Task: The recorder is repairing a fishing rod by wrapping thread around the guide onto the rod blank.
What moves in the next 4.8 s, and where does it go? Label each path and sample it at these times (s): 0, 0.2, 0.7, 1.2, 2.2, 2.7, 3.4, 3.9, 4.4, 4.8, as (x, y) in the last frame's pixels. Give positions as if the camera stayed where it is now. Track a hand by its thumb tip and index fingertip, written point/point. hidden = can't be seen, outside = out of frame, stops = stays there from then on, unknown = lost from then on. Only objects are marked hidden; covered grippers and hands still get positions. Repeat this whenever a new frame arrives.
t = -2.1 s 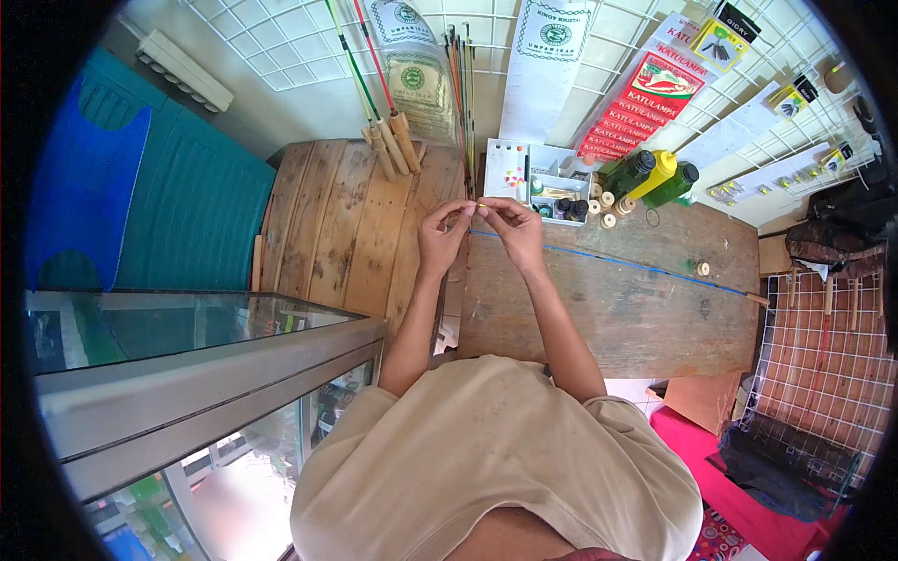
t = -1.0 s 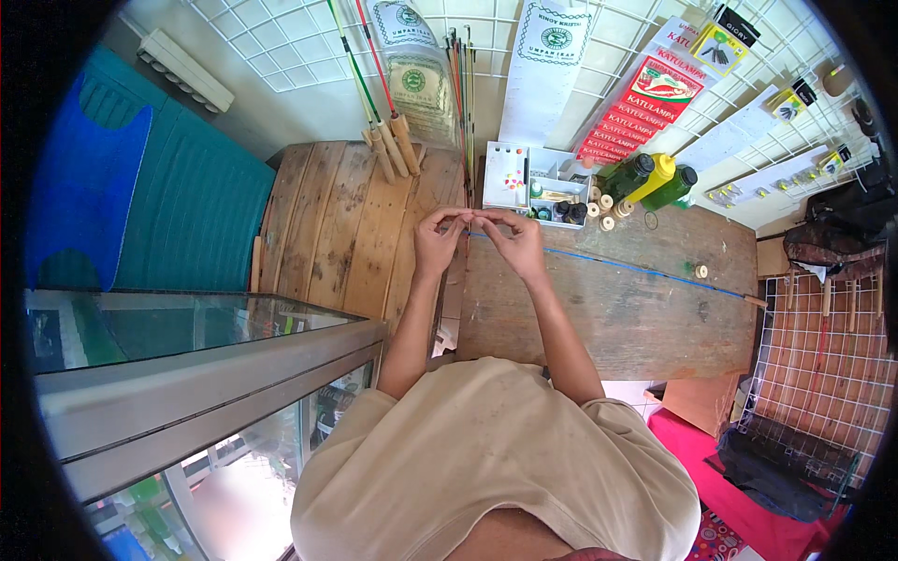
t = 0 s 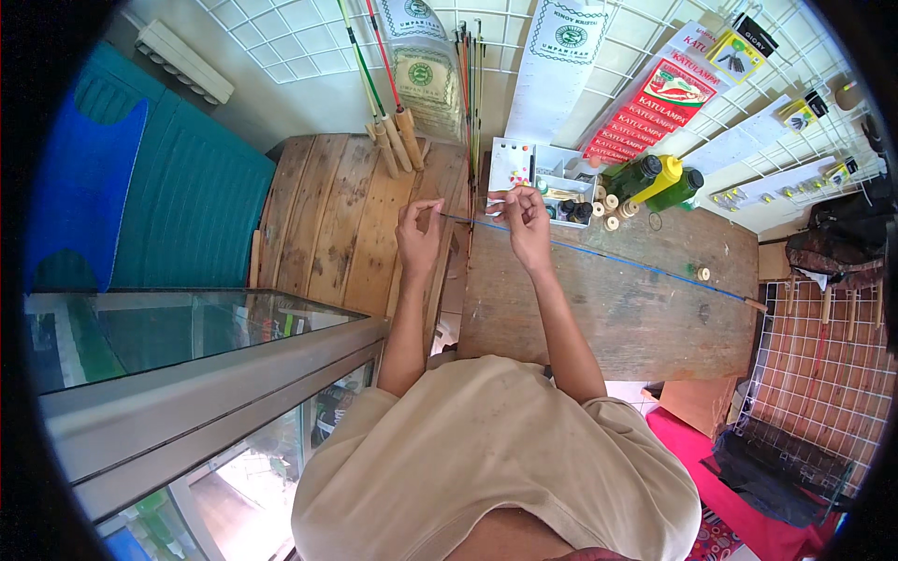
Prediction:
left hand: (440, 206)/(437, 203) (433, 208)/(429, 203) (429, 209)/(427, 201) (422, 214)/(423, 204) (431, 214)/(431, 207) (429, 211)/(427, 205) (426, 218)/(430, 208) stops
right hand: (509, 195)/(508, 194) (507, 194)/(506, 194) (507, 193)/(504, 194) (514, 190)/(513, 191) (524, 187)/(520, 188) (475, 203)/(476, 194) (457, 224)/(451, 216) (470, 202)/(468, 199) (449, 218)/(448, 217) (452, 223)/(445, 218)

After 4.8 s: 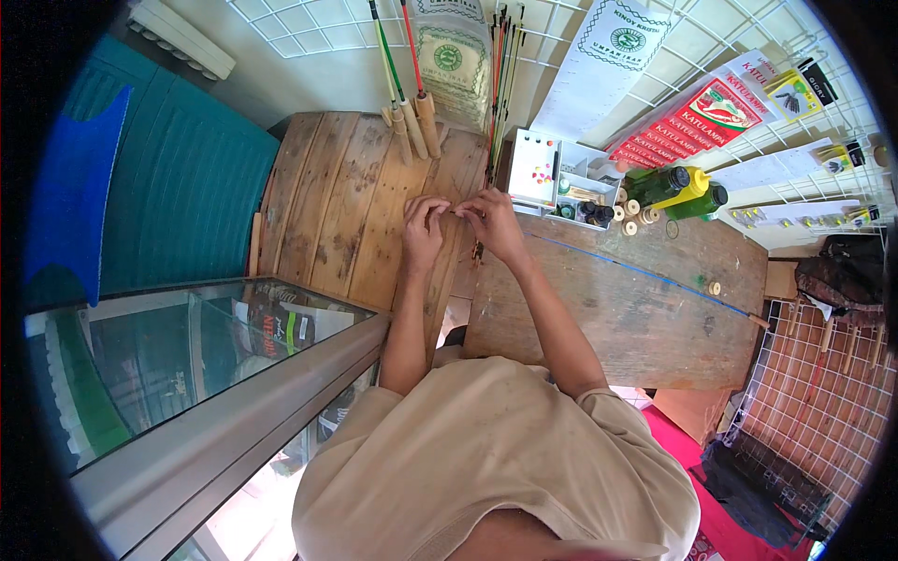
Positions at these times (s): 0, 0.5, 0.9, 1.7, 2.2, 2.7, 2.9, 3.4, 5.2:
thin line with small yellow bead: hidden hidden hidden (448, 219) (445, 213) (464, 191) (451, 207) (451, 196) (454, 193)
left hand: (437, 209)/(443, 203) (440, 210)/(443, 205) (440, 209)/(441, 204) (442, 209)/(442, 205) (440, 205)/(440, 199) (435, 193)/(435, 186) (440, 194)/(439, 187) stops
right hand: (466, 215)/(459, 210) (455, 215)/(453, 205) (456, 213)/(456, 205) (456, 214)/(458, 204) (461, 211)/(463, 199) (466, 213)/(461, 202) (471, 208)/(468, 194) (455, 196)/(453, 181) (491, 172)/(491, 171)

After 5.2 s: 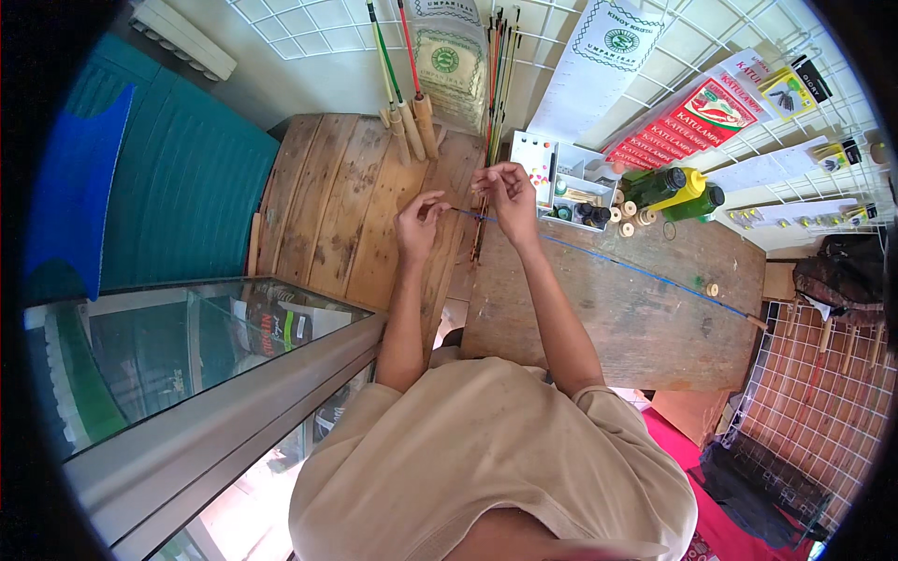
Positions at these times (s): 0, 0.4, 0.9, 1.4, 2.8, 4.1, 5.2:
left hand: (438, 206)/(440, 188) (452, 203)/(450, 186) (454, 198)/(452, 183) (443, 196)/(449, 186) (457, 200)/(456, 192) (440, 206)/(445, 193) (441, 210)/(446, 203)
right hand: (488, 174)/(488, 172) (492, 171)/(490, 170) (497, 174)/(496, 174) (496, 180)/(497, 178) (475, 196)/(477, 189) (477, 197)/(479, 193) (495, 200)/(491, 196)

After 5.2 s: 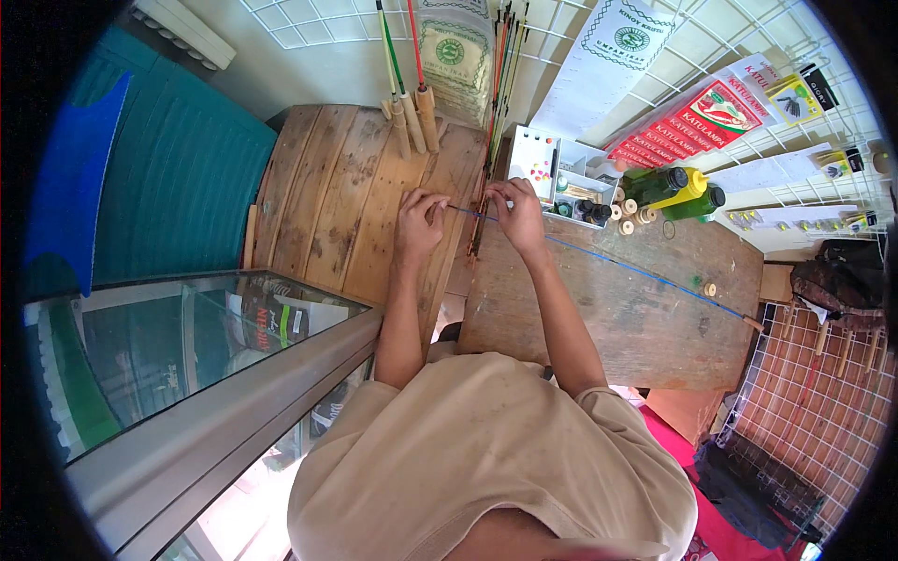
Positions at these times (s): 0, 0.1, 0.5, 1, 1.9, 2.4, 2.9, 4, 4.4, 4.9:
thin line with small yellow bead: hidden hidden (457, 197) (478, 192) (436, 187) (461, 193) hidden (430, 212) (431, 211) (441, 208)
left hand: (440, 204)/(445, 197) (443, 203)/(447, 195) (460, 202)/(460, 185) (472, 200)/(473, 187) (422, 190)/(425, 182) (449, 201)/(453, 184) (447, 197)/(449, 183) (421, 203)/(428, 197) (427, 201)/(432, 197) (437, 203)/(441, 196)
right hand: (494, 195)/(491, 191) (496, 195)/(493, 190) (509, 186)/(506, 180) (523, 190)/(520, 185) (474, 195)/(466, 187) (466, 196)/(464, 185) (465, 197)/(464, 191) (465, 211)/(460, 202) stops

